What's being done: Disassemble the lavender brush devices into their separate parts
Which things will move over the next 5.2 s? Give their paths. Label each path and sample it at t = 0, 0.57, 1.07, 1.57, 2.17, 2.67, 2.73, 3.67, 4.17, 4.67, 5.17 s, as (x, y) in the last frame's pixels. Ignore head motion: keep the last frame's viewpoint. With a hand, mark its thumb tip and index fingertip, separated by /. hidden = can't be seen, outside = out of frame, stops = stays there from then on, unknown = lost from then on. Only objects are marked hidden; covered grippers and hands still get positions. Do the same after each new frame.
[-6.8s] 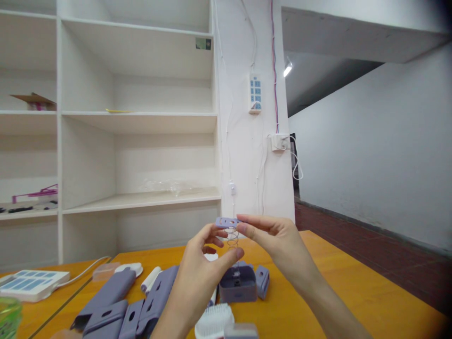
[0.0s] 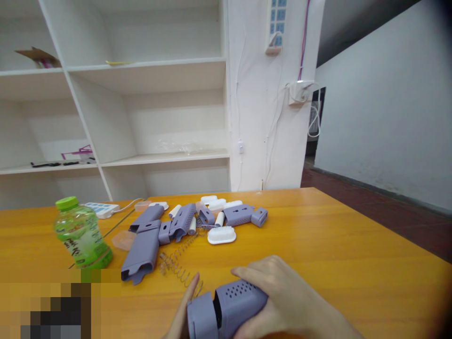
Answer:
lavender perforated brush body: (240, 303) (236, 313) (236, 295) (271, 278) (258, 268) (260, 268) (260, 268) (263, 271) (278, 270) (267, 262) (267, 260)
lavender end section with clear cap: hidden (204, 324) (237, 259) (253, 248) (248, 243) (249, 243) (249, 243) (251, 246) (252, 250) (245, 256) (241, 257)
white oval brush head: (222, 235) (222, 235) (222, 235) (222, 235) (228, 239) (225, 234) (225, 234) (277, 237) (271, 234) (267, 247) (263, 244)
right hand: outside/(235, 281) outside/(233, 289) (265, 268)/(237, 251) (254, 249)/(252, 235) (254, 244)/(250, 231) (255, 236)/(249, 231) (255, 233)/(249, 230) (270, 219)/(263, 222) (265, 242)/(259, 224) (267, 256)/(258, 232) (266, 254)/(264, 242)

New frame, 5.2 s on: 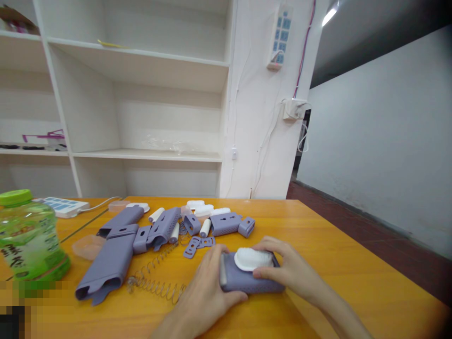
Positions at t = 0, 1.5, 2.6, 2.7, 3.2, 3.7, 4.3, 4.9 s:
lavender perforated brush body: (254, 278) (253, 274) (248, 264) (258, 266) (299, 233) (286, 218) (291, 222) (291, 222)
lavender end section with clear cap: (227, 272) (222, 267) (221, 249) (233, 252) (286, 220) (277, 207) stops
white oval brush head: (252, 259) (245, 259) (243, 250) (255, 253) (300, 225) (288, 211) stops
lavender slotted plate: (206, 242) (206, 242) (206, 242) (206, 242) (206, 242) (206, 242) (206, 242) (214, 250)
left hand: (243, 296)/(231, 259) (237, 292)/(229, 252) (220, 264)/(220, 239) (220, 267)/(221, 243) (220, 271)/(222, 246) (218, 274)/(225, 250) (193, 265)/(185, 245) (201, 250)/(208, 248)
right hand: (254, 271)/(252, 256) (259, 270)/(255, 257) (263, 288)/(252, 245) (277, 290)/(262, 247) (299, 240)/(309, 233) (284, 219)/(295, 207) (255, 237)/(251, 224) (236, 252)/(226, 227)

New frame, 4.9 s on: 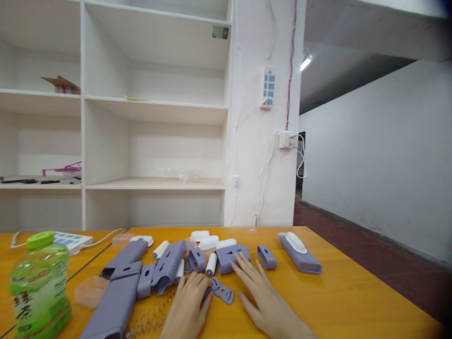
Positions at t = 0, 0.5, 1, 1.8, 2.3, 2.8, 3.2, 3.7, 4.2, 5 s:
lavender slotted plate: (207, 291) (224, 280) (230, 291) (235, 289) (234, 295) (221, 318) (226, 319) (229, 321) (224, 328) (232, 308)
lavender slotted plate: (223, 292) (229, 296) (226, 301) (222, 292) (222, 293) (224, 286) stops
metal coil spring: (161, 334) (161, 334) (161, 334) (182, 285) (159, 269) (205, 321) (206, 328) (210, 320) (209, 321) (220, 312)
metal coil spring: (157, 305) (157, 305) (157, 305) (175, 270) (151, 260) (201, 289) (202, 293) (202, 283) (208, 286) (206, 299)
left hand: (210, 292)/(217, 290) (226, 290)/(228, 276) (230, 302)/(234, 286) (181, 253)/(180, 244) (154, 248)/(150, 247) (201, 267)/(199, 264) (204, 271)/(201, 267) (203, 263)/(201, 257) (209, 268)/(210, 262) (223, 300)/(221, 266)
right hand: (246, 294)/(235, 264) (239, 290)/(227, 282) (232, 282)/(226, 289) (235, 277)/(233, 292) (232, 282)/(231, 299) (222, 336)/(216, 327) (217, 338)/(210, 319) (231, 330)/(223, 321) (228, 335)/(222, 329) (232, 315)/(227, 310)

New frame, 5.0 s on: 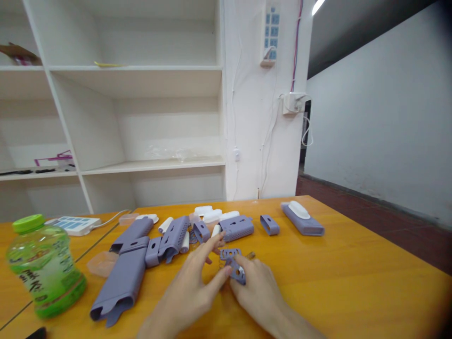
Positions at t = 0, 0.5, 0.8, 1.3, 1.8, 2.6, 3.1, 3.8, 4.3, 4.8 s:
lavender slotted plate: (236, 270) (230, 290) stops
metal coil spring: (222, 277) (228, 272) (242, 256) (243, 252) (243, 249) (245, 248) (246, 248) (250, 259) (255, 273) (254, 248)
metal coil spring: (207, 267) (207, 273) (215, 268) (216, 270) (213, 267) (213, 272) (213, 271) (210, 269) (206, 269) (202, 254)
left hand: (226, 266)/(222, 236) (214, 247)/(206, 236) (234, 259)/(237, 255) (229, 276)/(230, 265) (223, 268)/(218, 267) (224, 279)/(221, 276) (224, 278)/(220, 269) (226, 273)/(222, 265) (226, 274)/(222, 265) (198, 265)/(203, 266)
right hand: (237, 276)/(231, 273) (229, 276)/(224, 268) (222, 272)/(219, 271) (227, 264)/(227, 265) (227, 263)/(227, 263) (228, 260)/(228, 260) (231, 260)/(231, 262) (228, 270)/(225, 260) (227, 269)/(222, 267) (244, 243)/(251, 259)

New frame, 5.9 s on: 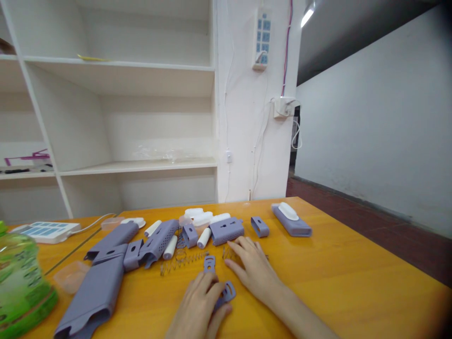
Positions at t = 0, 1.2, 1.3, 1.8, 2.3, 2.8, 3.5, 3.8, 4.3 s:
lavender slotted plate: (224, 296) (204, 270) (204, 270) (206, 269) (206, 268) (204, 271) (208, 272) stops
metal coil spring: (240, 254) (224, 282) (224, 283) (222, 283) (223, 279) (216, 277) (223, 282) (225, 280) (225, 279)
left hand: (226, 307)/(229, 291) (205, 272)/(207, 267) (206, 274)/(211, 266) (210, 281)/(218, 266) (212, 285)/(220, 265) (207, 279)/(213, 265) (211, 285)/(221, 267) (212, 289)/(221, 271) (213, 289)/(223, 275)
right hand: (230, 260)/(225, 243) (211, 286)/(213, 291) (210, 287)/(214, 290) (211, 282)/(214, 290) (210, 274)/(212, 290) (218, 284)/(205, 266) (215, 281)/(217, 289) (212, 276)/(216, 288) (211, 278)/(216, 286)

